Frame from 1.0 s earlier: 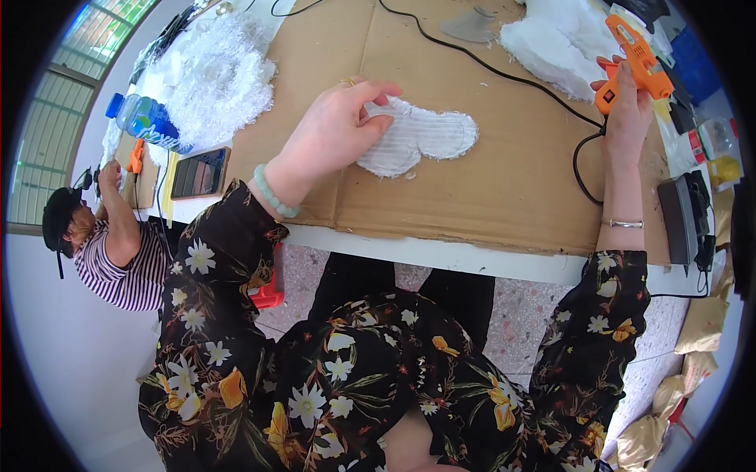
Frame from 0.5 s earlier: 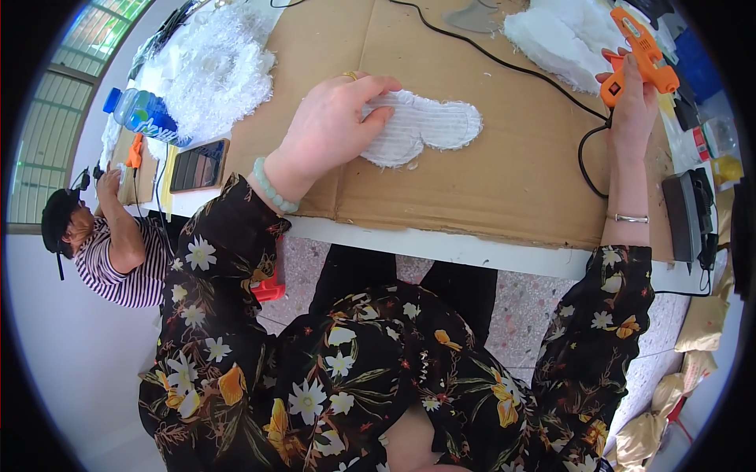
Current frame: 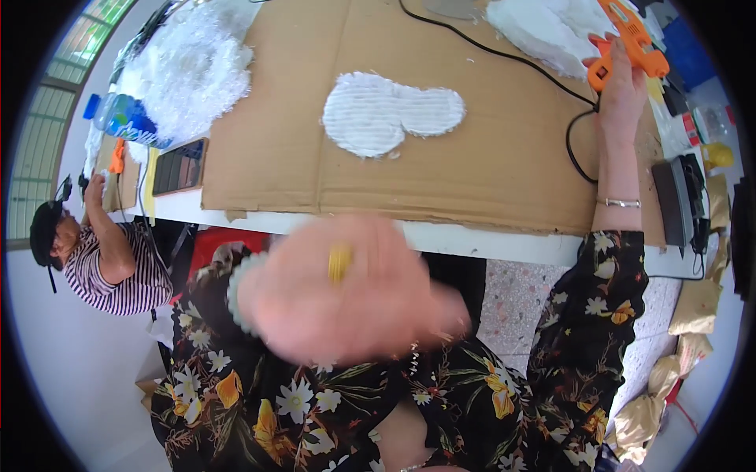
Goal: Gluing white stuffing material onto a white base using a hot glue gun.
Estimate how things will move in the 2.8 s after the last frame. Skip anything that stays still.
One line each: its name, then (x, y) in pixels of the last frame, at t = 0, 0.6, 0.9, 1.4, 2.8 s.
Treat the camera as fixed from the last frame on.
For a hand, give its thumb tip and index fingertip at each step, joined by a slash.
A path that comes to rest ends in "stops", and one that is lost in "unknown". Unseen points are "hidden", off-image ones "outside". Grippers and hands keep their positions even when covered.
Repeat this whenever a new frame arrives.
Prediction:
orange hot glue gun: (632, 41) (632, 39) (632, 40) (631, 18) (457, 94)
left hand: (398, 332)/(433, 316) (475, 418)/(543, 448) (485, 359)/(548, 334) (364, 197)/(374, 148) (383, 225)/(401, 169)
right hand: (616, 40)/(604, 32) (619, 38)/(609, 31) (618, 39)/(609, 33) (624, 32)/(602, 16) (469, 128)/(466, 108)

